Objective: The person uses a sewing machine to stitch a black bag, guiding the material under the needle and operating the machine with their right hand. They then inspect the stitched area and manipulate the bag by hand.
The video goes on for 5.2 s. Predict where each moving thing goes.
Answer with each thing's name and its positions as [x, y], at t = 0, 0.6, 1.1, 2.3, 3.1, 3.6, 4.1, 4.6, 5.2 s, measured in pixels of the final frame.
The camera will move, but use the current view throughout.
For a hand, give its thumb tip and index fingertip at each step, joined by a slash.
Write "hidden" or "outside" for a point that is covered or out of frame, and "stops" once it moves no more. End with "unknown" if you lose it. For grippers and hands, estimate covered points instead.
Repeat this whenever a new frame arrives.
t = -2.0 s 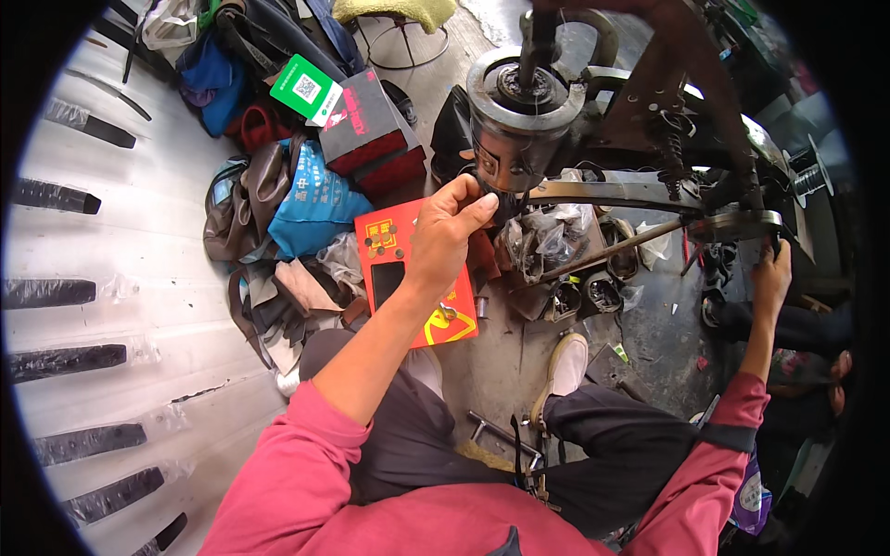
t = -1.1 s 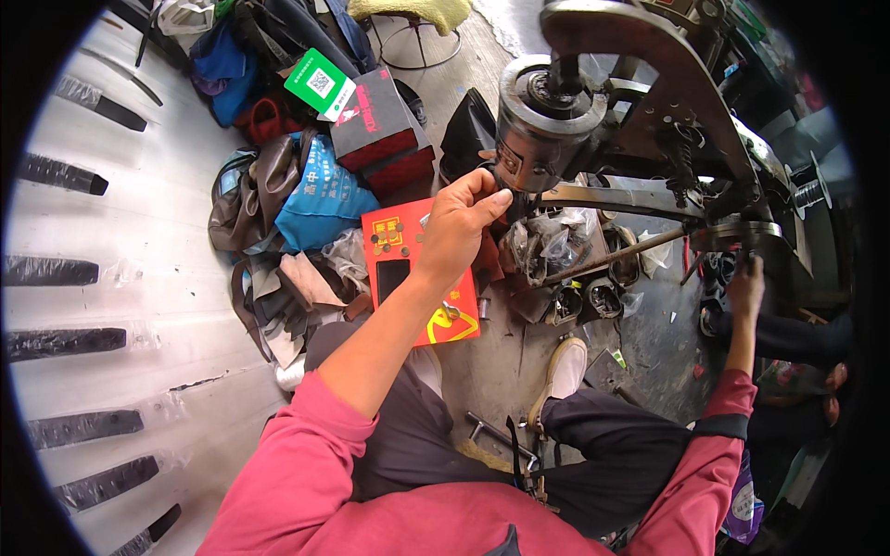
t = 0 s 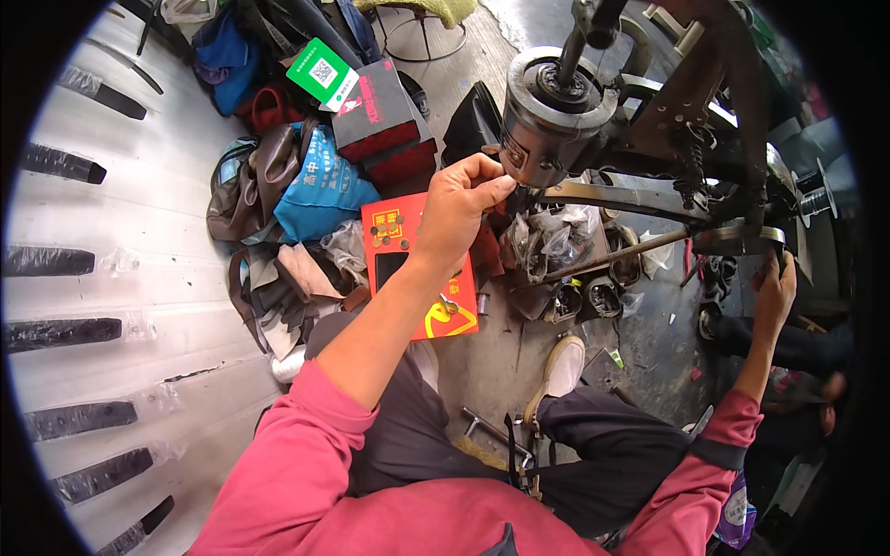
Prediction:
black bag: [478, 140] [478, 139] [478, 136] [479, 149] [478, 156] [476, 155] [494, 193] [498, 207] [500, 210]
left hand: [512, 179]/[509, 184] [510, 180]/[510, 174] [511, 174]/[510, 174] [508, 197]/[506, 201] [509, 194]/[501, 201] [506, 192]/[501, 200] [507, 186]/[505, 195] [509, 185]/[505, 189] [508, 181]/[502, 183]
right hand: [769, 249]/[764, 259] [744, 250]/[739, 256] [697, 256]/[692, 258] [711, 252]/[708, 254] [731, 249]/[726, 253] [707, 253]/[707, 258] [767, 252]/[765, 255] [722, 249]/[720, 253] [691, 257]/[691, 253]

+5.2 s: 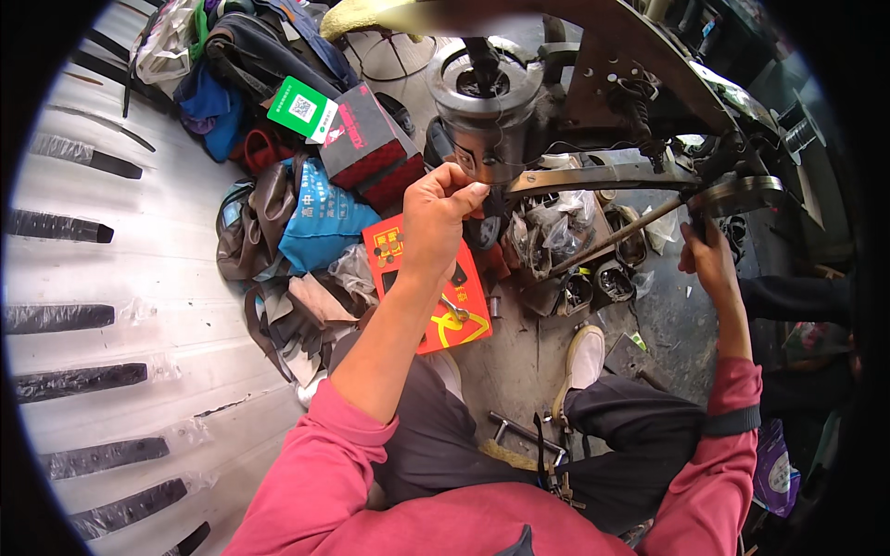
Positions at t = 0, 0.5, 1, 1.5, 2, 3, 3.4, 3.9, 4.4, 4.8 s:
black bag: [483, 213] [489, 208] [488, 207] [489, 209] [486, 207] [493, 212] [489, 208] [470, 189] [439, 170] [431, 185]
sewing machine crank wheel: [734, 196] [734, 195] [734, 196] [735, 194] [734, 195] [733, 196] [732, 193] [733, 195] [738, 197] [707, 191]
left hand: [485, 183]/[480, 186] [482, 182]/[478, 184] [480, 179]/[475, 180] [477, 180]/[474, 178] [480, 178]/[482, 178] [489, 192]/[485, 200] [485, 190]/[484, 193] [489, 190]/[489, 187] [500, 177]/[499, 178] [504, 177]/[504, 178]
right hand: [692, 225]/[691, 221] [743, 211]/[746, 214] [768, 200]/[766, 202] [705, 219]/[704, 221] [734, 215]/[736, 217] [771, 199]/[768, 207] [763, 205]/[766, 211] [692, 221]/[692, 220] [787, 196]/[772, 191] [670, 169]/[658, 154]

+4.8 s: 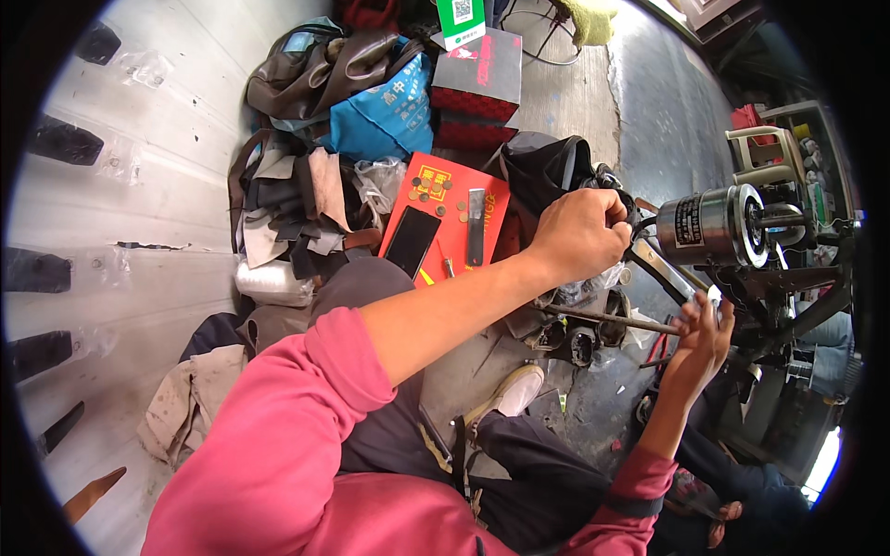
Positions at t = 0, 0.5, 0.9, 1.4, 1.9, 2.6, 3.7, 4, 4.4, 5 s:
black bag: [553, 178] [559, 174] [578, 176] [592, 184] [592, 206] [593, 206] [592, 233] stops
left hand: [620, 228]/[615, 226] [619, 231]/[614, 229] [621, 225]/[619, 224] [616, 222]/[617, 220] [612, 219]/[612, 217] [612, 217]/[611, 215] [612, 207]/[613, 211] [609, 207]/[613, 210] [613, 205]/[617, 208] [613, 200]/[615, 203]
right hand: [711, 314]/[709, 297] [704, 296]/[711, 289] [687, 274]/[687, 273] [723, 360]/[720, 351] [742, 377]/[738, 380] [696, 354]/[685, 364] [713, 370]/[710, 375] [720, 365]/[712, 368] [690, 359]/[686, 359] [686, 357]/[682, 358]

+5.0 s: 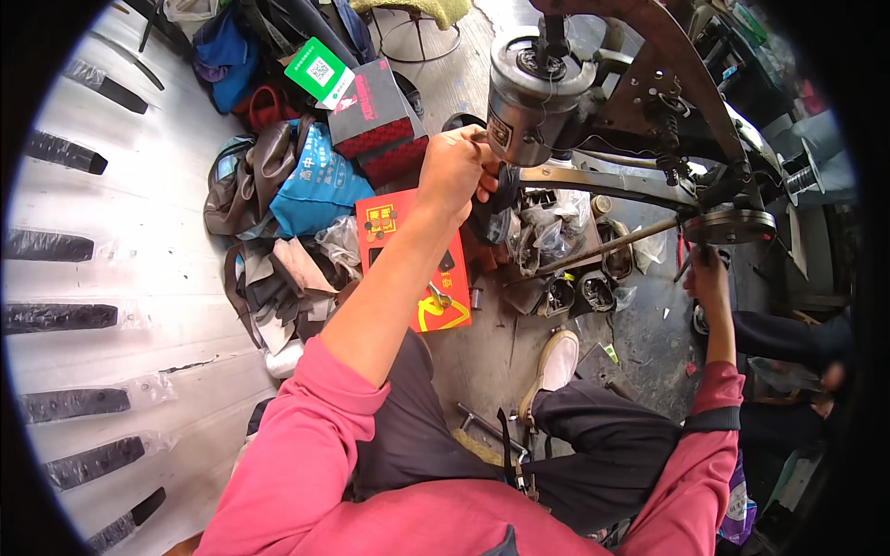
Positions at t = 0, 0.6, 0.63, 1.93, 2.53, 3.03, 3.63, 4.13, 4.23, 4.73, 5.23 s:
left hand: [494, 148]/[498, 150] [497, 146]/[500, 148] [498, 147]/[501, 148] [500, 166]/[501, 181] [502, 165]/[511, 166] [503, 162]/[509, 171] [502, 159]/[505, 171] [499, 156]/[500, 167] [500, 156]/[502, 167] [487, 158]/[491, 165] [485, 144]/[477, 156]
right hand: [698, 247]/[697, 250] [699, 245]/[702, 241] [685, 247]/[689, 241] [682, 248]/[682, 243] [682, 247]/[683, 245] [720, 240]/[724, 242] [722, 244]/[726, 248] [755, 238]/[756, 246] [737, 239]/[740, 244] [759, 233]/[760, 236] [683, 236]/[677, 245]

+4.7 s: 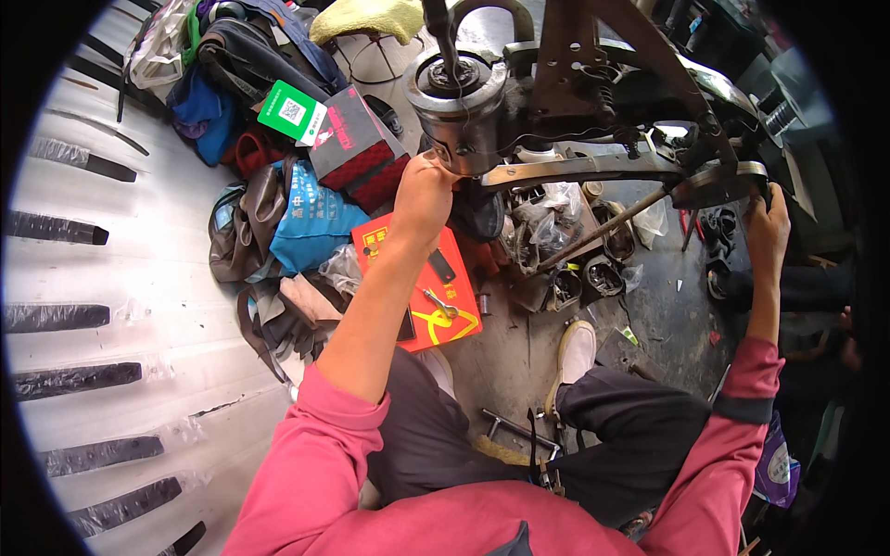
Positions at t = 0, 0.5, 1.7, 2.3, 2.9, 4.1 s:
black bag: [473, 203] [478, 200] [461, 191] [458, 194] [442, 170] [444, 180]
left hand: [455, 169]/[460, 176] [451, 155]/[445, 169] [456, 168]/[476, 165] [451, 163]/[454, 174] [374, 132]/[377, 134] [386, 150]/[384, 161]
right hand: [755, 185]/[756, 188] [674, 205]/[672, 216] [569, 162]/[577, 166] [527, 195]/[553, 161] [698, 477]/[707, 473] [573, 547]/[572, 553]

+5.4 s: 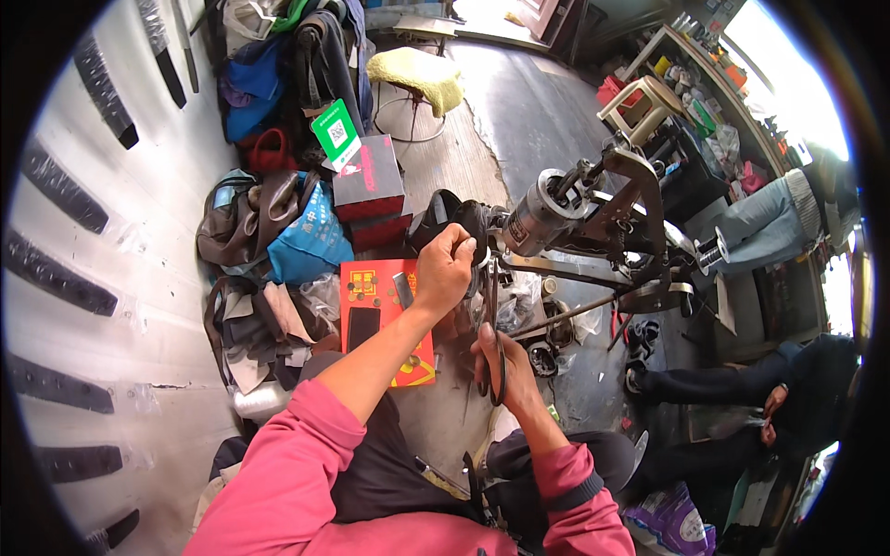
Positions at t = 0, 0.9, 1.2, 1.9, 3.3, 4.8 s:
black bag: [453, 227] [453, 236] [452, 233] [456, 238] [442, 268] [442, 311]
large metal scissors: [492, 334] [482, 326] [484, 323] [489, 387] hidden hidden
left hand: [471, 240]/[466, 249] [461, 245]/[455, 255] [459, 249]/[453, 256] [446, 238]/[440, 249] [422, 349]/[411, 330] [437, 394]/[441, 377]
right hand: [484, 327]/[476, 355] [473, 320]/[480, 353] [468, 324]/[478, 351] [473, 390]/[484, 402] [438, 319]/[432, 328] [463, 371]/[457, 372]

